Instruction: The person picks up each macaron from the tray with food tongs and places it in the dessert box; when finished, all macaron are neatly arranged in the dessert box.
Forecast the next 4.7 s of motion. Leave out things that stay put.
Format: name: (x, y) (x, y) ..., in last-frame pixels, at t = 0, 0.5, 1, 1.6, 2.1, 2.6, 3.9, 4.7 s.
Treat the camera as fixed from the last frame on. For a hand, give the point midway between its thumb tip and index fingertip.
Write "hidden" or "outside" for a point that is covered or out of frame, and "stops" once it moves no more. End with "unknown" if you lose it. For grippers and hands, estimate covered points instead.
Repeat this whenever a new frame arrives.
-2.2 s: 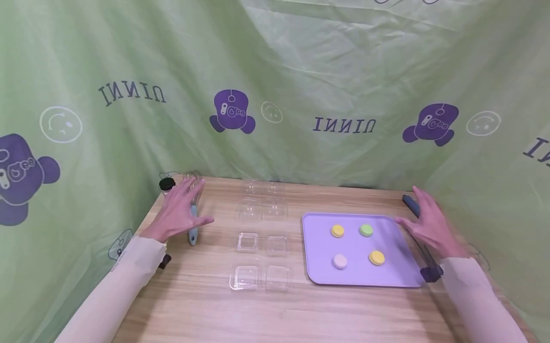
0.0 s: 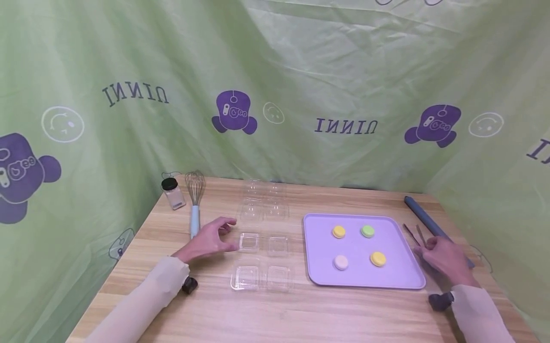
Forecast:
metal food tongs: hidden hidden (419, 234) (424, 216) (409, 206) (378, 207) (354, 234) (353, 234)

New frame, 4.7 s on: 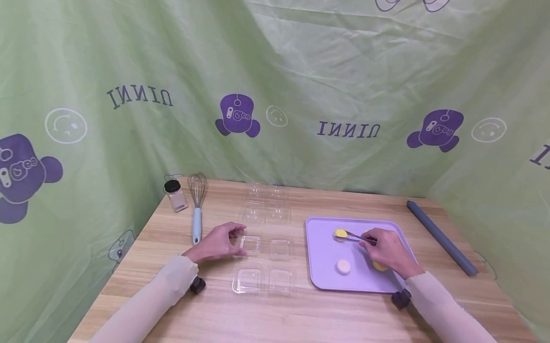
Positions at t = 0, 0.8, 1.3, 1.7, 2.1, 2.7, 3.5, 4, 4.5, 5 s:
metal food tongs: (356, 237) (363, 225) (359, 212) (353, 203) (339, 197) (306, 194) (266, 217) (261, 235) stops
yellow macaron: (341, 233) (347, 219) (342, 204) (336, 196) (322, 190) (288, 189) (250, 216) (248, 236) (248, 242) (247, 242)
right hand: (363, 244) (370, 231) (366, 216) (360, 208) (345, 201) (311, 198) (272, 219) (267, 237) stops

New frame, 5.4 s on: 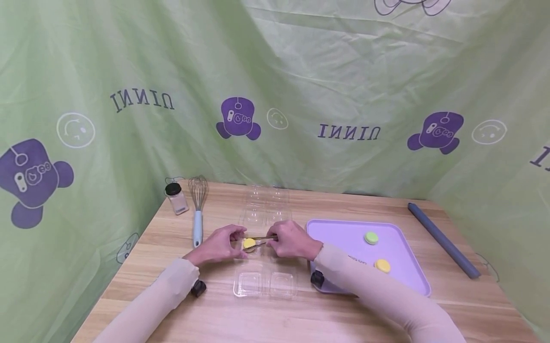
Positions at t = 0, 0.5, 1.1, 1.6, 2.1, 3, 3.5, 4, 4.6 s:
metal food tongs: (260, 241) (263, 238) (283, 214) (321, 197) (369, 195) (393, 229) (388, 241) (386, 244) (389, 239)
left hand: (247, 245) (246, 244) (261, 235) (276, 245) (277, 248) stops
right hand: (267, 243) (269, 241) (288, 219) (325, 200) (377, 198) (403, 235) (398, 249) (394, 250) (397, 245)

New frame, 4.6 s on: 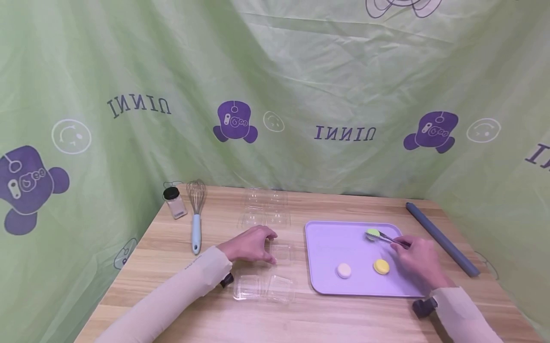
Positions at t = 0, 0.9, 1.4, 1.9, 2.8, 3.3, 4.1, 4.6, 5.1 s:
metal food tongs: (388, 239) (382, 209) (366, 195) (348, 194) (303, 229) (294, 246) stops
green macaron: (373, 233) (365, 200) (349, 187) (329, 185) (286, 227) (279, 246) stops
right hand: (395, 245) (390, 213) (374, 199) (355, 197) (308, 232) (300, 249) stops

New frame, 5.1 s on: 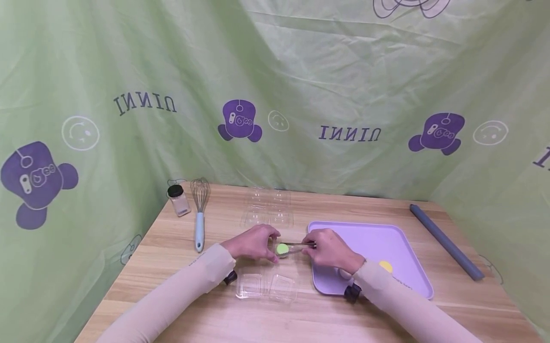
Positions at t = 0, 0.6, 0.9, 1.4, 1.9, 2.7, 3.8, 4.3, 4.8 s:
metal food tongs: (297, 247) (303, 241) (315, 234) (349, 233) (365, 252) (366, 269) (363, 268) (363, 268) (364, 256)
pink macaron: (345, 273) (345, 273) (345, 273) (345, 273) (345, 273) (345, 273) (344, 264) (343, 263) (344, 250)
left hand: (279, 251) (279, 239) (271, 233) (251, 259) (247, 277) (246, 284) (243, 278) stops
right hand: (304, 250) (310, 244) (321, 238) (355, 239) (371, 257) (372, 275) (371, 274) (370, 274) (371, 263)

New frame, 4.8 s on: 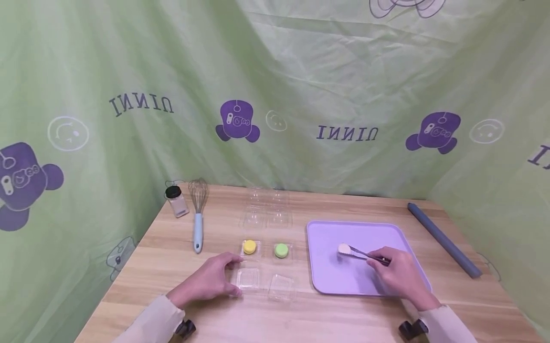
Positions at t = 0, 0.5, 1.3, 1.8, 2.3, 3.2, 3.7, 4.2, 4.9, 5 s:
metal food tongs: (363, 255) (360, 229) (326, 218) (293, 228) (272, 245) (259, 271) (258, 272) (259, 272) (265, 266) (270, 260)
pink macaron: (344, 250) (339, 220) (303, 210) (270, 224) (250, 246) (244, 276) stops
right hand: (370, 262) (367, 235) (331, 222) (298, 232) (277, 249) (266, 272) (264, 274) (263, 275) (272, 267) (277, 262)

